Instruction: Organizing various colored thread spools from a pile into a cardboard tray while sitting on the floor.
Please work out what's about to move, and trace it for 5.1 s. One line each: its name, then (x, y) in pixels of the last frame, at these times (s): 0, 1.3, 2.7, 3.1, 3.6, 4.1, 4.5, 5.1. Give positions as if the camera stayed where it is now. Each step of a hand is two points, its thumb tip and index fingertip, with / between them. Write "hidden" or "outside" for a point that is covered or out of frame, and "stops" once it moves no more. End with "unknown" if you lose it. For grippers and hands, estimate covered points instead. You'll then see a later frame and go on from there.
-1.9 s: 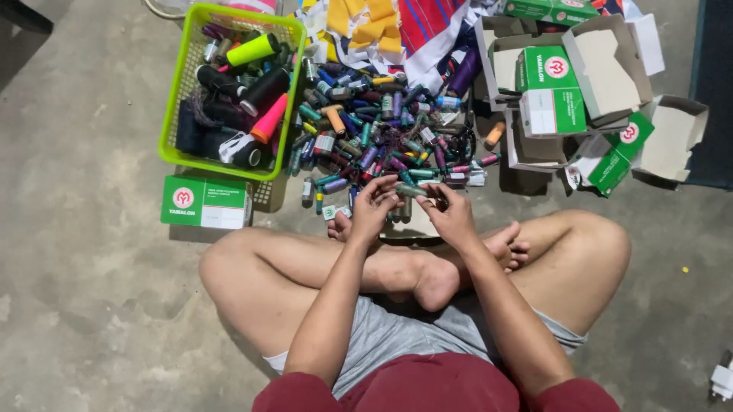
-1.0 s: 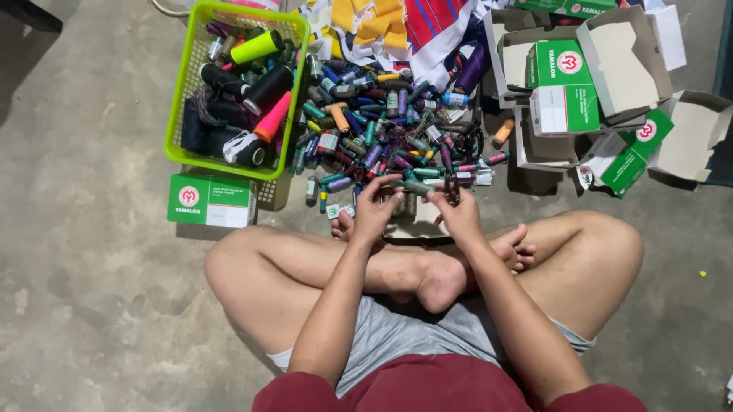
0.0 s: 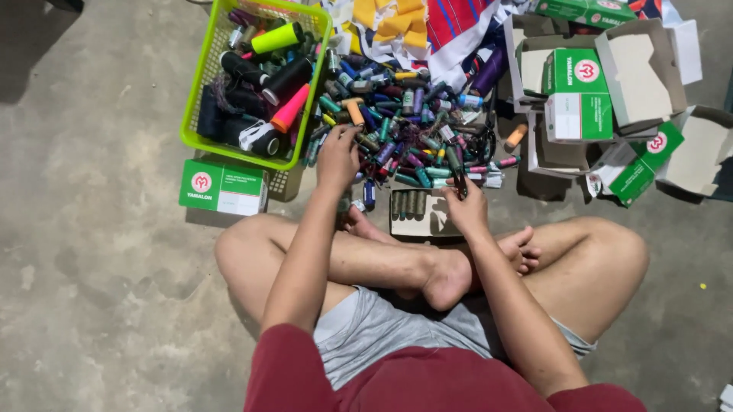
olive green thread spool: (454, 159) (426, 198) (434, 187) (447, 176) (441, 181) (422, 194) (426, 200) (438, 185)
black thread snips: (460, 183) (444, 205) (465, 193) (476, 190) (466, 195) (450, 205) (450, 201) (463, 194)
left hand: (355, 146)/(361, 132) (413, 210)/(420, 202) (413, 190)/(417, 190) (380, 176)/(389, 170) (392, 176)/(399, 184) (423, 197)/(423, 178) (419, 195)/(421, 191) (420, 199)/(421, 195)
right hand: (447, 187)/(449, 181) (424, 206)/(423, 188) (445, 193)/(436, 200) (456, 186)/(448, 186) (447, 190)/(446, 183) (430, 203)/(429, 195) (434, 203)/(430, 198) (447, 190)/(445, 186)

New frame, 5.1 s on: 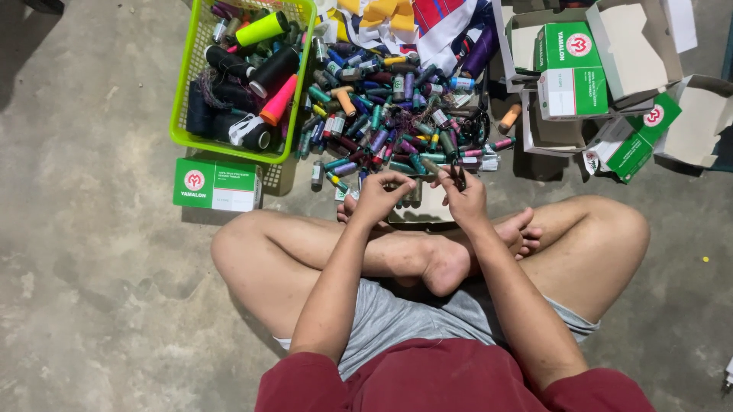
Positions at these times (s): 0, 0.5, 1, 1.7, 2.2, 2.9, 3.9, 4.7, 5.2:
olive green thread spool: (432, 168) (423, 174) (417, 178) (416, 192) (434, 161) (419, 174) (426, 173) (415, 179) (418, 174)
black thread snips: (457, 176) (452, 180) (446, 183) (444, 185) (460, 171) (449, 180) (462, 172) (449, 181) (458, 180)
left hand: (414, 184)/(415, 179) (415, 184)/(407, 154) (412, 183)/(410, 166) (409, 181)/(415, 171) (412, 191)/(413, 178) (420, 184)/(419, 159) (414, 184)/(428, 178) (420, 185)/(424, 171) (432, 186)/(423, 156)
right hand: (441, 173)/(438, 170) (435, 178)/(430, 175) (429, 182)/(425, 179) (427, 187)/(431, 203) (446, 167)/(443, 166) (432, 178)/(428, 178) (441, 171)/(435, 165) (427, 183)/(427, 169) (433, 180)/(436, 170)

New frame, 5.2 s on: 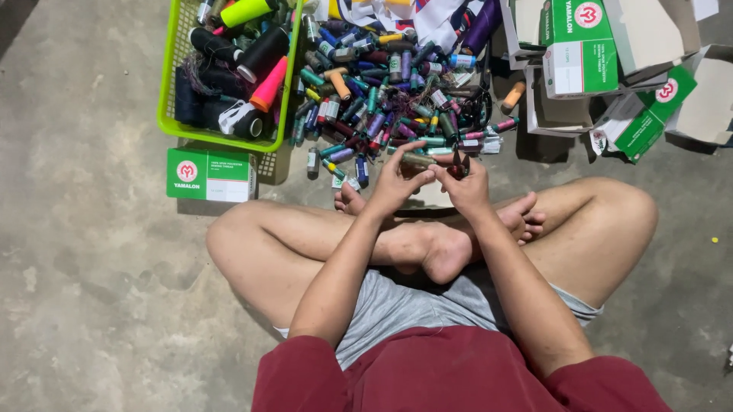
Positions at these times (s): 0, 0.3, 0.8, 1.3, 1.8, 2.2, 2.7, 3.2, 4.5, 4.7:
olive green thread spool: (418, 160) (423, 172) (477, 191) (482, 193) (480, 170) (465, 194) (459, 216) (457, 200) (466, 168) (462, 178)
black thread snips: (459, 165) (463, 185) (543, 228) (539, 233) (553, 196) (540, 215) (530, 231) (533, 216) (537, 184) (537, 184)
left hand: (432, 173)/(423, 140) (428, 192)/(428, 167) (477, 221)/(495, 183) (490, 215)/(493, 214) (453, 224)/(459, 157) (461, 211)/(461, 171) (473, 267)/(478, 197) (467, 214)/(461, 178) (480, 191)/(475, 135) (477, 201)/(484, 160)
right hand: (434, 166)/(436, 155) (432, 181)/(439, 172) (490, 208)/(502, 197) (499, 211)/(510, 201) (498, 182)/(506, 168) (489, 203)/(495, 188) (481, 222)/(484, 208) (479, 206)/(482, 192) (483, 174)/(484, 161) (484, 182)/(484, 165)

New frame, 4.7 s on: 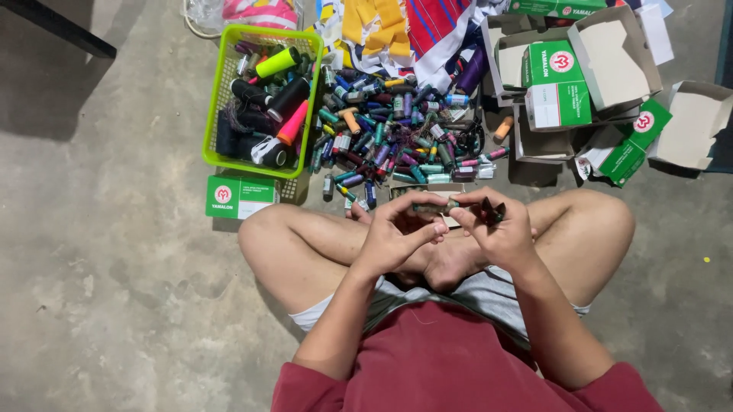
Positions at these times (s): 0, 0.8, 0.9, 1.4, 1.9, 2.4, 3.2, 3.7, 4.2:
olive green thread spool: (433, 207) (431, 209) (430, 209) (418, 208) (426, 207) (436, 182) (426, 201) stops
black thread snips: (491, 212) (455, 219) (453, 220) (472, 216) (470, 203) (466, 175) (438, 188) stops
left hand: (444, 225)/(448, 194) (443, 228)/(441, 193) (445, 228)/(443, 194) (429, 228)/(427, 196) (435, 229)/(438, 196) (374, 189)/(377, 184) (395, 202)/(397, 199) (394, 183)/(393, 179) (394, 191)/(387, 195)
right hand: (452, 210)/(451, 197) (461, 206)/(482, 250) (459, 205)/(480, 249) (474, 210)/(468, 227) (440, 204)/(437, 204) (443, 180)/(442, 178) (436, 194)/(434, 192) (433, 198)/(431, 183) (438, 201)/(442, 199)

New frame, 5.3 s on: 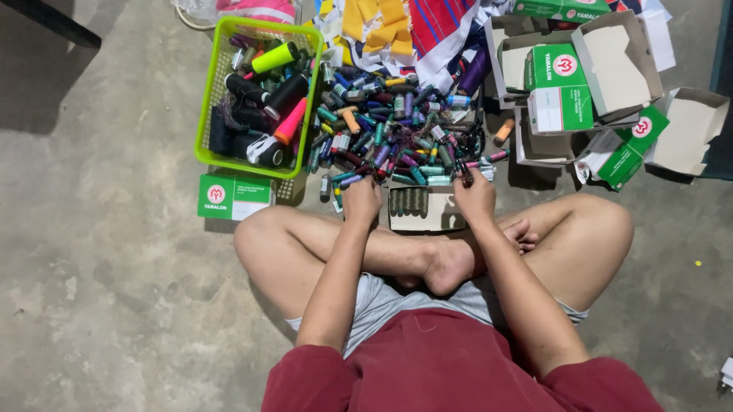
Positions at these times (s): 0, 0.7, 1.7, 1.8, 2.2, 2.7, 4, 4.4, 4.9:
black thread snips: (465, 174) (451, 162) (447, 173) (449, 171) (450, 173) (450, 168) (449, 164) stops
left hand: (375, 188)/(372, 190) (391, 189)/(391, 188) (365, 175)/(366, 166) (354, 171)/(349, 163) (369, 177)/(366, 168) (352, 137)/(347, 126) (409, 101)/(413, 91) (414, 88)/(411, 78) (404, 98)/(405, 88)
right hand: (459, 176)/(461, 177) (445, 166)/(458, 164) (438, 177)/(443, 169) (439, 175)/(441, 167) (440, 175)/(440, 170) (440, 172)/(440, 167) (438, 165)/(438, 162) stops

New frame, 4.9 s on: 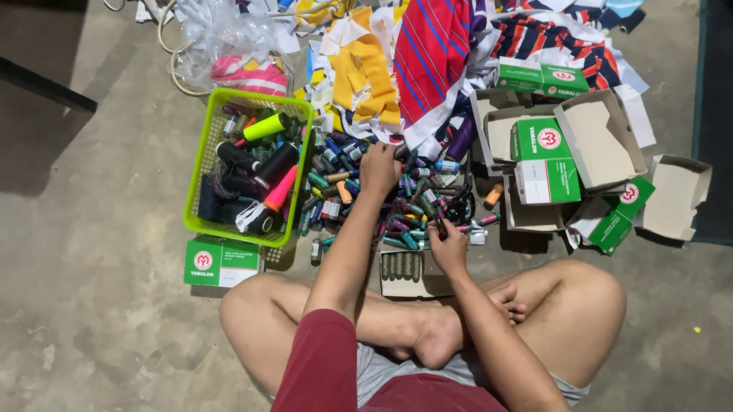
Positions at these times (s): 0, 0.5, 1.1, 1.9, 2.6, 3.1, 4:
black thread snips: (440, 227) (442, 227) (415, 246) (431, 235) (435, 246) (432, 241) (432, 235)
left hand: (393, 161)/(394, 152) (367, 211)/(359, 192) (382, 251)/(378, 230) (378, 240)/(379, 229) (348, 233)/(352, 235) (344, 238)/(334, 233) (380, 209)/(375, 199)
right hand: (430, 228)/(429, 224) (432, 230)/(431, 226) (406, 253)/(404, 228) (420, 239)/(425, 212) (432, 250)/(435, 257) (427, 246)/(429, 247) (422, 236)/(424, 238)

